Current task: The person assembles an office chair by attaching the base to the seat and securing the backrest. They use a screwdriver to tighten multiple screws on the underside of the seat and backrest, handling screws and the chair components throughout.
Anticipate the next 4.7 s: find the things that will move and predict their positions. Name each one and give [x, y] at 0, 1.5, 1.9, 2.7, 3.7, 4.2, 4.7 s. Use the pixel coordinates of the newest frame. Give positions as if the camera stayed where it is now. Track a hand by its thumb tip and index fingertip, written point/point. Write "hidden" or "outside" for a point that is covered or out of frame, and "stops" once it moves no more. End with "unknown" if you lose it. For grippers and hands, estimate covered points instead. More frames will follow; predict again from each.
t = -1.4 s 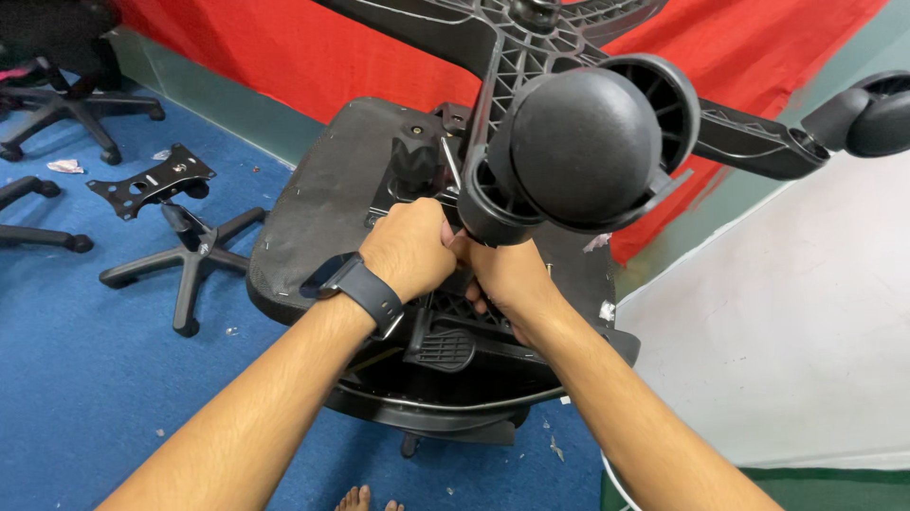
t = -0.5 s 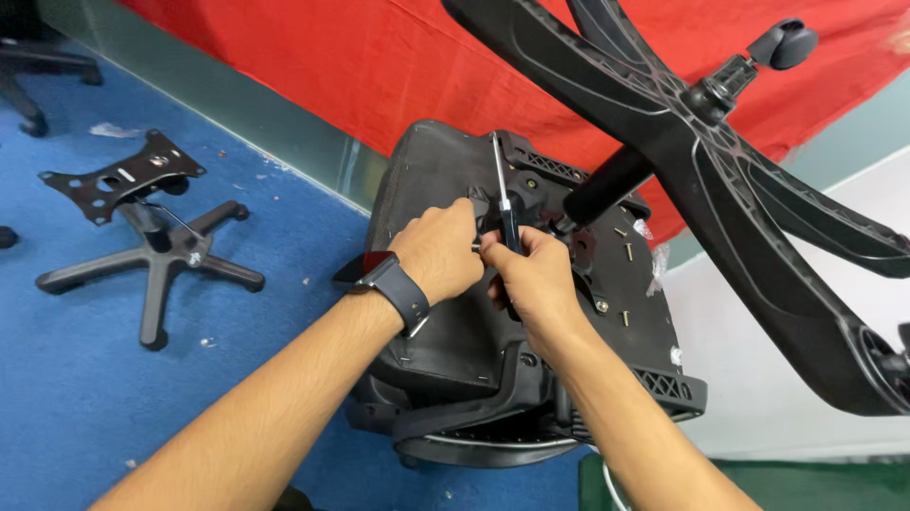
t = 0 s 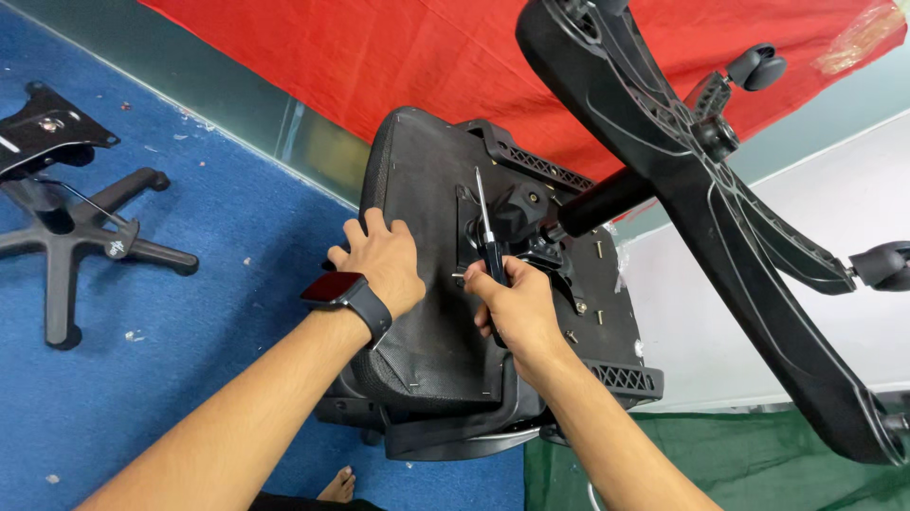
black office chair: [498, 270] [469, 274] [496, 294] [538, 305] [539, 312] [543, 317] [543, 326]
black-handled screwdriver: [491, 250] [488, 252] [557, 292] [621, 336] [615, 358] [623, 355] [607, 359]
metal screw: [459, 275] [458, 275] [535, 319] [602, 358] [600, 379] [608, 376] [585, 379]
left hand: [406, 283]/[394, 244] [422, 329]/[392, 272] [429, 338]/[399, 280] [488, 345]/[468, 311] [528, 368]/[526, 331] [540, 387]/[540, 351] [554, 402]/[549, 356]
right hand: [468, 275]/[469, 277] [469, 271]/[470, 273] [542, 325]/[541, 316] [606, 361]/[604, 357] [605, 382]/[601, 377] [614, 381]/[609, 374] [592, 384]/[588, 379]

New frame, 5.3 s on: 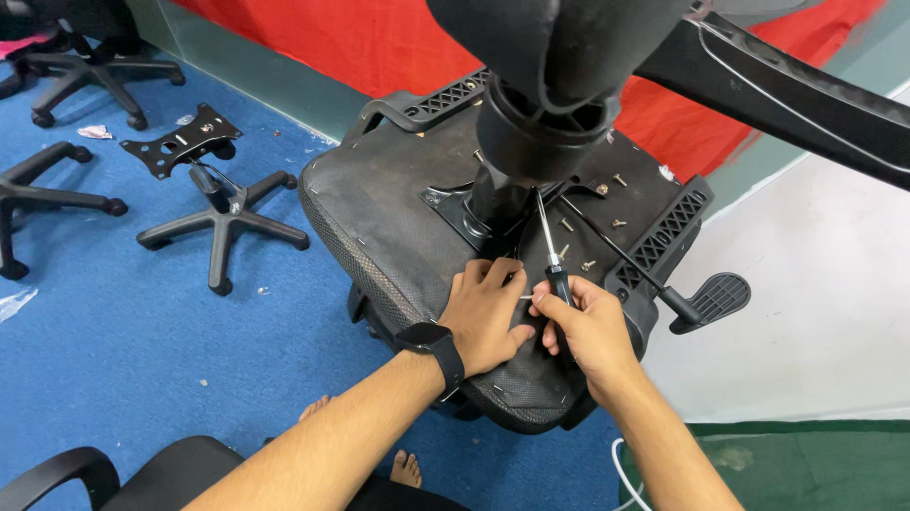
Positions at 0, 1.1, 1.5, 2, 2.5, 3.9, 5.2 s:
black office chair: [498, 241] [476, 223] [475, 210] [458, 193] [461, 187] [477, 197] [508, 204]
black-handled screwdriver: [556, 274] [517, 239] [492, 221] [469, 208] [478, 190] [466, 202] [472, 116]
metal screw: [526, 297] [485, 261] [467, 239] [446, 229] [455, 210] [451, 207] [448, 131]
left hand: [527, 335]/[523, 278] [479, 270]/[484, 262] [450, 255]/[440, 208] [441, 251]/[433, 201] [436, 243]/[441, 198] [449, 211]/[444, 215] [417, 179]/[422, 167]
right hand: [539, 296]/[535, 297] [496, 266]/[496, 260] [468, 245]/[472, 243] [442, 230]/[449, 229] [457, 212]/[463, 210] [449, 217]/[456, 222] [451, 123]/[457, 135]

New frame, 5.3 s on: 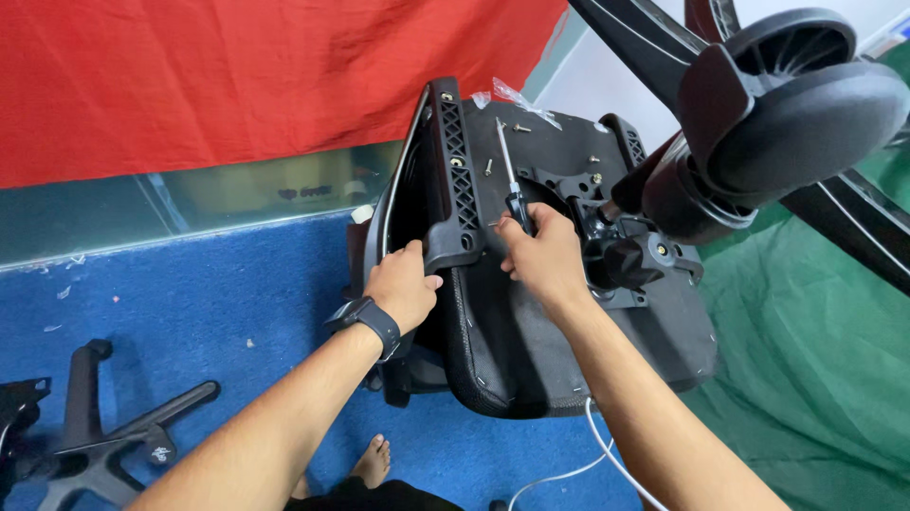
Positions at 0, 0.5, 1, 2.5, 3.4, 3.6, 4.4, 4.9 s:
black office chair: [569, 255] [589, 258] [591, 253] [565, 267] [556, 266] [556, 260] [562, 252] [566, 249]
black-handled screwdriver: [515, 200] [544, 213] [575, 242] [487, 244] [573, 281] [589, 280] [712, 326] [709, 324]
metal screw: [495, 223] hidden hidden [477, 275] hidden hidden [688, 339] [683, 340]
left hand: [438, 280]/[420, 261] [489, 329]/[463, 307] [559, 381]/[538, 377] [400, 234]/[379, 250] [430, 251]/[407, 261] [427, 247]/[411, 258] [424, 227]/[410, 235] [415, 223]/[397, 227]
right hand: [504, 221]/[506, 227] [526, 231]/[530, 237] [563, 266]/[567, 268] [485, 277]/[479, 274] [566, 302]/[574, 313] [582, 292]/[598, 302] [702, 328]/[689, 350] [699, 330]/[692, 354]

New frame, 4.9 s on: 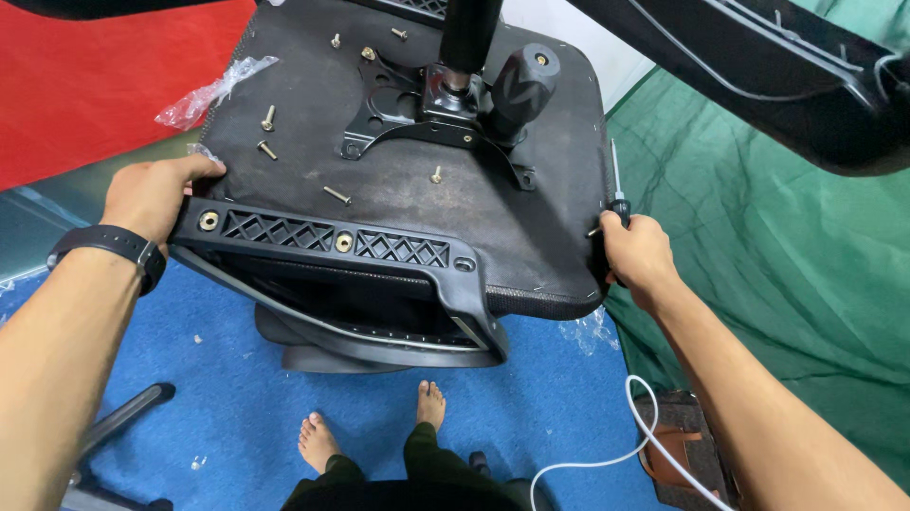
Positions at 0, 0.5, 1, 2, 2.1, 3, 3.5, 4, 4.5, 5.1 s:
black office chair: [412, 156] [411, 162] [418, 172] [425, 171] [423, 169] [424, 190] [418, 187] [420, 200] [432, 191] [443, 191]
black-handled screwdriver: [620, 206] [609, 205] [603, 205] [598, 216] [597, 218] [440, 241] [429, 252] [441, 253] [431, 262] [431, 252]
metal screw: [593, 231] [587, 236] [584, 237] [579, 249] [580, 251] [444, 269] hidden hidden hidden hidden
left hand: [214, 167]/[205, 177] [225, 200]/[156, 227] [383, 264]/[379, 254] [399, 251]/[379, 250] [395, 251]/[374, 255] [403, 259]/[393, 253] [406, 259]/[399, 257] [416, 257]/[383, 261] [412, 256]/[383, 263] [414, 255]/[407, 256]
right hand: [607, 216]/[608, 245] [601, 215]/[609, 242] [595, 217]/[603, 245] [592, 227]/[606, 246] [592, 229]/[609, 248] [459, 272]/[460, 257] [450, 279]/[446, 254] [453, 281]/[467, 259] [460, 281]/[453, 258] [459, 269]/[458, 248]

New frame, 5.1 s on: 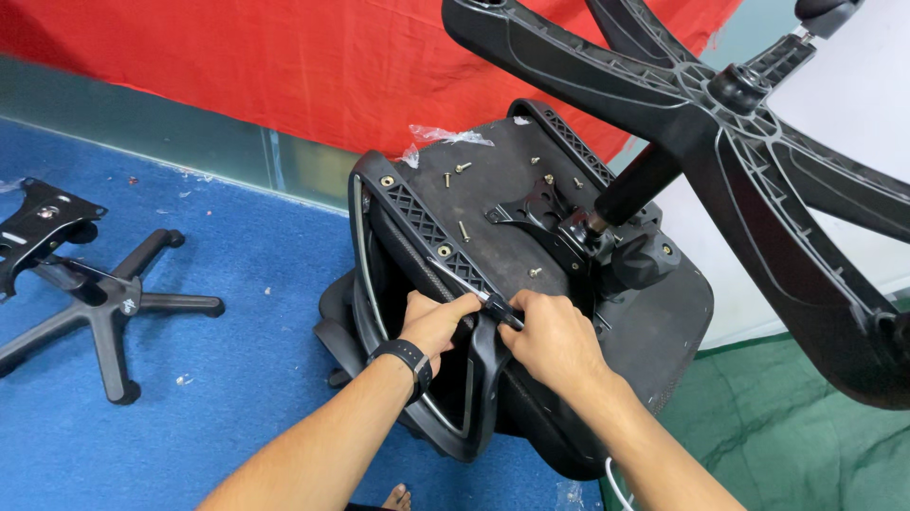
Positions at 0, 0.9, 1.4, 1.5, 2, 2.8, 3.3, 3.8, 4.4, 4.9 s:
left hand: [481, 298]/[474, 298] [483, 298]/[473, 298] [485, 297]/[470, 298] [484, 298]/[468, 298] [483, 297]/[468, 298] [486, 296]/[456, 293] stops

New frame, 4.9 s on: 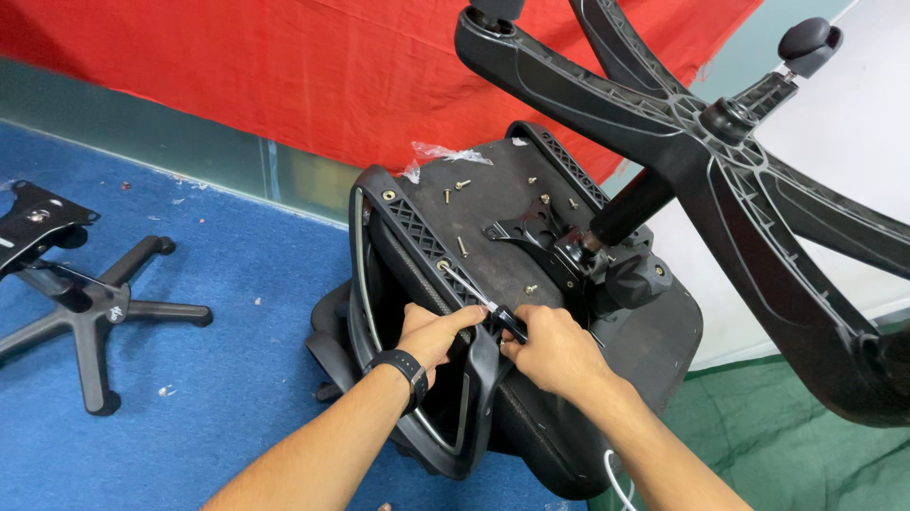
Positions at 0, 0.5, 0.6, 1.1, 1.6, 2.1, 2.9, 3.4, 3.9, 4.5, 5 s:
black-handled screwdriver: [502, 315] [501, 315] [501, 314] [502, 315] [501, 316] [501, 317] [498, 319] [559, 313] [578, 320] [557, 325] [561, 317]
left hand: [483, 308]/[450, 306] [483, 310]/[457, 306] [483, 310]/[455, 306] [482, 308]/[441, 308] [484, 308]/[443, 309] [485, 310]/[448, 309] [486, 309]/[479, 313] [480, 308]/[457, 303] [479, 308]/[441, 298] [481, 309]/[439, 300] [482, 309]/[450, 302]
right hand: [507, 347]/[517, 341] [506, 348]/[515, 342] [505, 348]/[514, 342] [506, 347]/[513, 341] [501, 344]/[519, 336] [504, 347]/[516, 341] [503, 345]/[521, 339] [572, 327]/[588, 292] [598, 314]/[624, 285] [553, 312]/[596, 283] [574, 294]/[616, 300]

